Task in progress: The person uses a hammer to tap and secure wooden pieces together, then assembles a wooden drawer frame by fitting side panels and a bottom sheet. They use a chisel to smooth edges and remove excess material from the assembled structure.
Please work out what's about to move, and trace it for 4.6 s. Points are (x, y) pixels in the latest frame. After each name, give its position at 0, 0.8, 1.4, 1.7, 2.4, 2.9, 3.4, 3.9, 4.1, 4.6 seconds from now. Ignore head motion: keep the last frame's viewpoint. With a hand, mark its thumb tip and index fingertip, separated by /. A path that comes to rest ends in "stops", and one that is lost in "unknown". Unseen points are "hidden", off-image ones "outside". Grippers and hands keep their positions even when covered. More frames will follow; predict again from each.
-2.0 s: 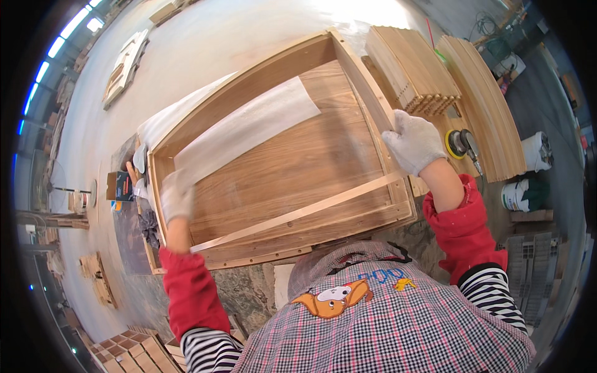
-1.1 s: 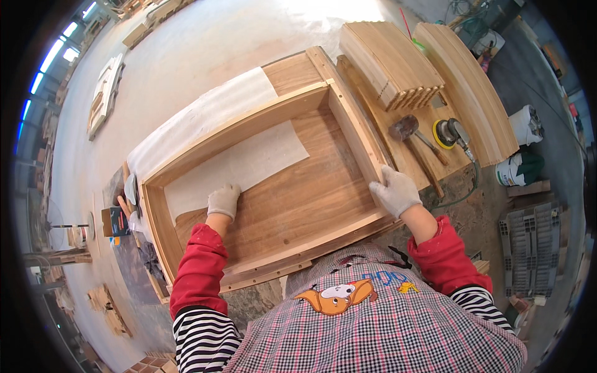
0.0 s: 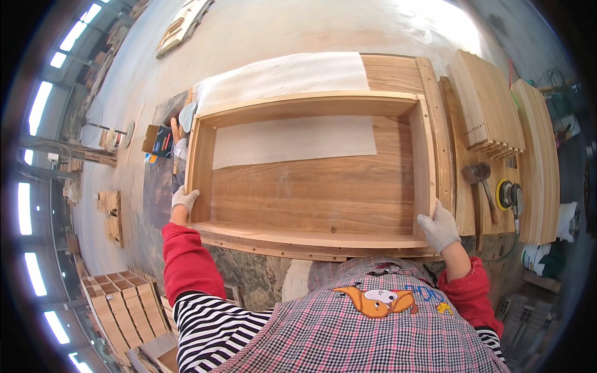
wooden drawer frame: (312, 170) (329, 144) (345, 186) (348, 197) (355, 180) (343, 191) (347, 193) (348, 194) (349, 193) (326, 166)
white foam sheet: (285, 104) (285, 104) (285, 104) (285, 104) (289, 100) (287, 106) (293, 121) (303, 123) stops
left hand: (196, 192)/(191, 186) (209, 159)/(199, 158) (211, 224)/(203, 225) (226, 234)/(215, 233) (317, 154)/(310, 131) (311, 152)/(311, 150) (316, 179)/(316, 176) (295, 186)/(291, 169) (229, 199)/(206, 187) (191, 176)/(189, 173)
right hand: (422, 216)/(429, 200) (441, 185)/(446, 171) (462, 221)/(468, 205) (471, 222)/(472, 215) (478, 229)/(480, 218) (478, 226)/(479, 216) (478, 223)/(479, 212) (478, 222)/(479, 211) (477, 223)/(478, 213) (451, 213)/(455, 201)

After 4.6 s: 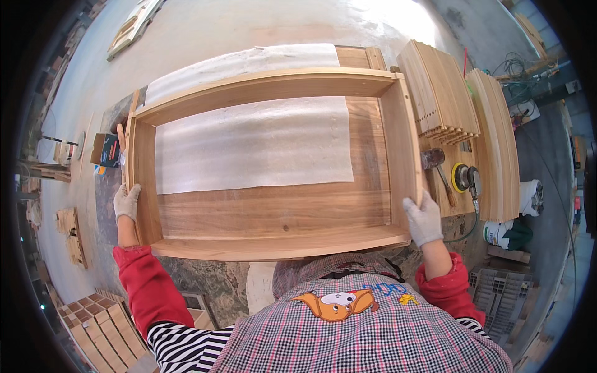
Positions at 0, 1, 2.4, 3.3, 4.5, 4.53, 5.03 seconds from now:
wooden drawer frame: (272, 163) (280, 189) (277, 177) (299, 167) (304, 161) stops
left hand: (138, 186)/(136, 183) (140, 148)/(137, 153) (156, 196)/(144, 174) (177, 184)/(161, 168) (318, 237)/(313, 226) stops
right hand: (407, 200)/(410, 188) (415, 218)/(418, 206) (401, 211)/(407, 199) (400, 195)/(408, 179) (427, 212)/(434, 203) stops

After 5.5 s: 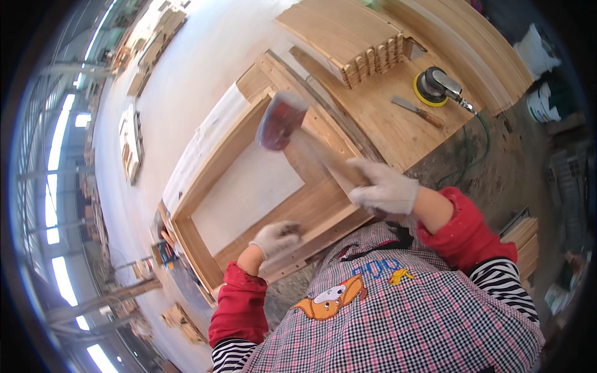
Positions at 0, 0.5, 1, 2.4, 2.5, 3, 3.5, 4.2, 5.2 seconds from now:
wooden drawer frame: (261, 186) (264, 188) (264, 188) (253, 194) (248, 198) (251, 215) (244, 219) (266, 240) (241, 329)
wooden-handled mallet: (308, 142) (265, 142) (272, 135) (386, 121) stops
left hand: (295, 234)/(292, 215) (229, 154)/(223, 143) (227, 156)/(219, 145) (312, 237)/(303, 232) (313, 237)/(303, 231) (319, 231)/(305, 226) (320, 241)/(315, 233) (326, 276)/(311, 258) (193, 348)/(195, 334)
right hand: (348, 193)/(342, 171) (276, 182)/(279, 178) (275, 179)/(279, 174) (404, 153)/(400, 142) (386, 156)/(380, 147) (319, 143)/(324, 121) (353, 172)/(351, 138) (365, 185)/(353, 178) (348, 307)/(343, 301)

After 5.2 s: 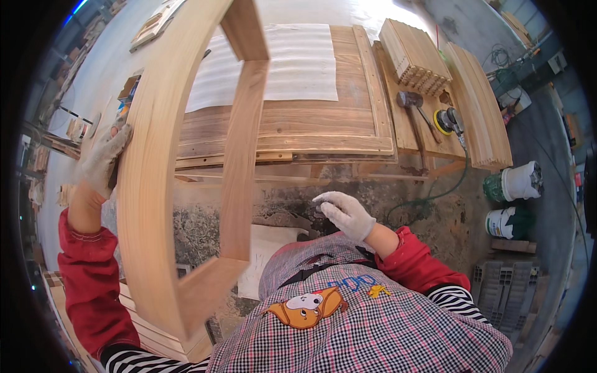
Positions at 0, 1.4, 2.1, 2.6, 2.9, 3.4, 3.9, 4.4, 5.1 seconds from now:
wooden drawer frame: (196, 154) (286, 53) (289, 79) (300, 84) (297, 87) (297, 82) (289, 80) (272, 96) (271, 121)
flat chisel with wooden handle: (429, 126) (429, 126) (429, 126) (429, 126) (429, 126) (429, 126) (434, 134) (411, 97) (414, 142)
left hand: (121, 127)/(137, 119) (235, 68)/(221, 62) (253, 137)/(249, 124) (258, 141)/(253, 130) (303, 139)/(300, 130) (303, 138)/(298, 131) (306, 138)/(301, 131) (311, 139)/(305, 131) (325, 174)/(315, 134)
right hand: (324, 207)/(317, 204) (380, 72)/(372, 73) (370, 92)/(378, 83) (369, 96)/(378, 90) (417, 120)/(414, 124) (421, 138)/(424, 136) (431, 134)/(434, 135) (410, 106)/(409, 108) (395, 138)/(400, 137)

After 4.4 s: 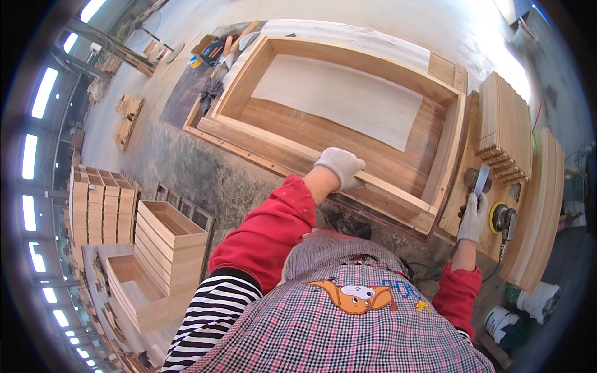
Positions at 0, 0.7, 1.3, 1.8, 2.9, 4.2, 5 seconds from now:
wooden drawer frame: (338, 121) (328, 144) (368, 141) (383, 153) (388, 152) stops
flat chisel with wooden handle: (479, 186) (448, 245) (479, 228) (498, 272) (552, 251) stops
left hand: (357, 185)/(356, 171) (344, 236)/(355, 193) (191, 121)/(240, 101) (207, 113)/(242, 88) (207, 121)/(237, 95) (209, 121)/(236, 98) (206, 122)/(232, 100)
right hand: (473, 196)/(471, 195) (435, 229)/(440, 229) (463, 220)/(467, 224) (488, 281)/(493, 269) (555, 265)/(558, 253) (553, 261)/(555, 250) (556, 259)/(557, 249)

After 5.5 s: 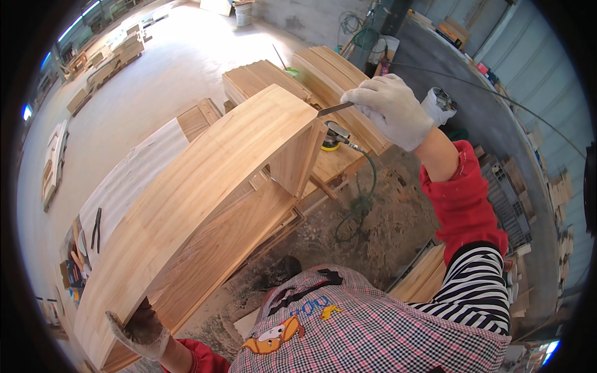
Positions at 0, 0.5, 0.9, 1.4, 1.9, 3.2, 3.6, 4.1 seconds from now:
wooden drawer frame: (207, 214) (205, 218) (204, 221) (202, 221) (203, 217) (152, 263) stops
flat chisel with wooden handle: (340, 107) (350, 115) (347, 132) (340, 131) (339, 104) (238, 282) (179, 337) (124, 355)
left hand: (111, 318)/(108, 291) (118, 325)/(104, 296) (126, 324)/(108, 307) (127, 328)/(112, 308) (125, 331)/(109, 308) (238, 301)/(223, 280) (167, 352)/(167, 351) (118, 362)/(95, 352)
right hand: (361, 106)/(349, 101) (365, 126)/(358, 117) (356, 144)/(355, 146) (349, 143)/(337, 135) (351, 112)/(337, 104) (255, 280)/(241, 278) (192, 331)/(187, 326) (136, 365)/(119, 352)

